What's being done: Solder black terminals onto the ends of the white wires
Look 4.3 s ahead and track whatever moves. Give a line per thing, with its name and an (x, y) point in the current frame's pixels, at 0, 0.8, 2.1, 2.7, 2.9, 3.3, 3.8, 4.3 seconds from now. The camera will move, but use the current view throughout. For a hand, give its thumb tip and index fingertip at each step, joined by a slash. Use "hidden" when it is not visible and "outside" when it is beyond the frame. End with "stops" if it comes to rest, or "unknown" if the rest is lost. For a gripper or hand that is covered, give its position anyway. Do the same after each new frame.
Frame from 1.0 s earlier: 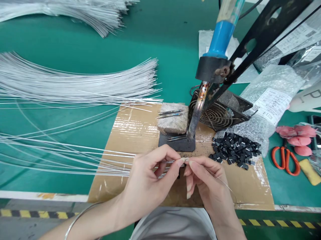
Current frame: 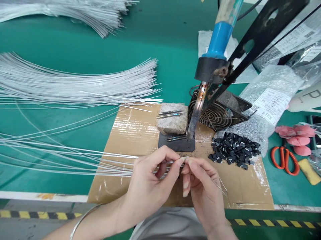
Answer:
white wire: (95, 151) (98, 152) (101, 150) (101, 148) (101, 149) (102, 147) (102, 144) (103, 140)
small black terminal: hidden hidden (199, 160) (186, 160) (186, 161) (186, 160) (188, 152) (188, 144)
thin silver solder wire: (217, 182) (214, 183) (229, 181) (219, 180) (219, 180) (219, 180) (216, 176) (211, 174)
left hand: (177, 159)/(179, 169) (178, 159)/(179, 170) (176, 157)/(177, 162) (181, 157)/(183, 163) (182, 158)/(184, 164) (184, 157)/(185, 164) (181, 150)/(181, 157) (183, 143)/(181, 149)
right hand: (190, 161)/(187, 165) (189, 161)/(184, 162) (201, 156)/(200, 154) (188, 158)/(186, 156) (189, 159)/(188, 157) (189, 158)/(188, 156) (210, 156)/(205, 154) (198, 155)/(201, 166)

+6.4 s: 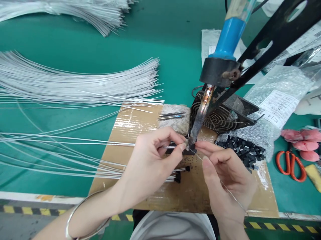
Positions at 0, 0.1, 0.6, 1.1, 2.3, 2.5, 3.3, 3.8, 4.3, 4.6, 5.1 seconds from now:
white wire: (95, 143) (95, 143) (94, 143) (93, 143) (91, 143) stops
thin silver solder wire: (221, 182) (220, 182) (218, 181) (218, 181) (217, 183) (216, 183) (214, 184) (212, 184) stops
right hand: (203, 156)/(206, 168) (201, 157)/(205, 169) (200, 156)/(204, 169) (199, 158)/(203, 169) (199, 157)/(202, 168) (199, 158)/(201, 168) (199, 159)/(200, 168) (198, 158)/(199, 167) (197, 158)/(197, 166) stops

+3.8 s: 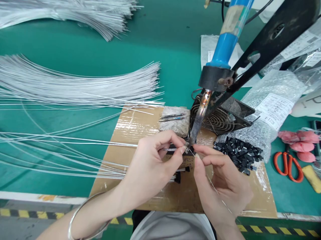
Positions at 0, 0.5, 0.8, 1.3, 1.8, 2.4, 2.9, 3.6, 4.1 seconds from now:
white wire: (95, 143) (95, 143) (95, 142) (96, 142) (95, 142) (93, 143) (75, 160) (78, 162) (78, 162)
white wire: hidden hidden hidden hidden hidden hidden hidden (46, 135) (55, 149)
small black terminal: (191, 149) (190, 149) (190, 149) (190, 150) (190, 151) (188, 156) (185, 173) stops
thin silver solder wire: (211, 183) (210, 183) (210, 183) (210, 183) (210, 183) (217, 186) (268, 188) (216, 198) (244, 196)
left hand: (183, 147)/(184, 154) (182, 147)/(184, 154) (181, 148)/(184, 155) (181, 149)/(184, 155) (181, 149)/(184, 155) (175, 155)/(181, 163) (163, 171)/(171, 172) (123, 113)/(123, 118) (139, 131)/(139, 134)
right hand: (197, 159)/(198, 167) (196, 159)/(197, 166) (195, 158)/(197, 165) (196, 158)/(196, 165) (193, 160)/(195, 164) (202, 160)/(203, 168) (247, 158)/(254, 166) (200, 174)/(201, 185) (221, 169)/(223, 176)

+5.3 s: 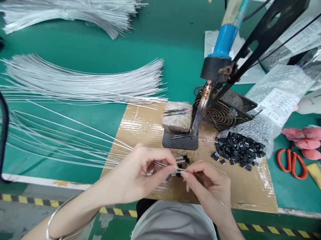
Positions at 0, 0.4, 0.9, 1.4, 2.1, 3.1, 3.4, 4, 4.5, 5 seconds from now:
white wire: (103, 134) (103, 135) (106, 137) (107, 143) (107, 142) (107, 144) (108, 146) (108, 145) stops
thin silver solder wire: (211, 191) (210, 190) (224, 183) (216, 181) (218, 176) (216, 177) (216, 178) (216, 176) (218, 173) (219, 175)
left hand: (173, 165)/(171, 180) (177, 167)/(183, 173) (184, 157)/(181, 167) (183, 158)/(181, 168) (183, 160)/(178, 171) (180, 155)/(179, 162) (182, 156)/(183, 164) stops
right hand: (182, 172)/(184, 181) (187, 169)/(186, 180) (209, 157)/(191, 161) (190, 161)/(186, 162) (191, 161)/(187, 163) (194, 158)/(188, 156) (191, 160)/(188, 159) (191, 158)/(188, 159) stops

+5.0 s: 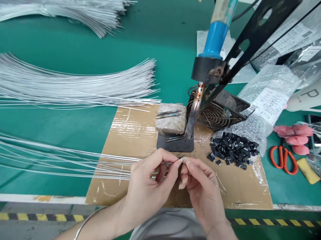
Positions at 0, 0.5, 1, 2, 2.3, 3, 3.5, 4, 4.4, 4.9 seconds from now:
white wire: (95, 154) (99, 155) (97, 154) (98, 152) (99, 150) (100, 145) (98, 143) (99, 140) stops
small black terminal: (218, 162) (218, 162) (222, 163) (186, 160) (187, 159) (185, 150) (186, 143) (188, 140) stops
thin silver solder wire: (216, 179) (249, 186) (253, 190) (219, 180) (219, 180) (210, 177) stops
left hand: (175, 161)/(178, 170) (174, 156)/(176, 159) (174, 160)/(176, 166) (180, 160)/(180, 168) (182, 160)/(182, 167) (182, 149)/(181, 156) (180, 143)/(180, 149) stops
right hand: (187, 162)/(184, 163) (222, 164)/(218, 159) (223, 163)/(225, 164) (188, 158)/(187, 158) (190, 155)/(187, 157) (201, 160)/(202, 172) (195, 156)/(200, 167) stops

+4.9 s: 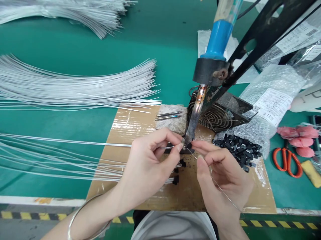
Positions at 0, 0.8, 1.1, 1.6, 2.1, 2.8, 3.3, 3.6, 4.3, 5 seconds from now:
white wire: (95, 143) (93, 143) (93, 144) (91, 144) stops
thin silver solder wire: (214, 181) (210, 181) (210, 181) (211, 182) (210, 182) (208, 183) stops
right hand: (197, 157)/(201, 169) (197, 157)/(199, 168) (197, 158)/(199, 169) (195, 159)/(197, 168) (195, 158)/(197, 168) (194, 158)/(195, 167) (194, 156)/(194, 166) (192, 157)/(194, 165) stops

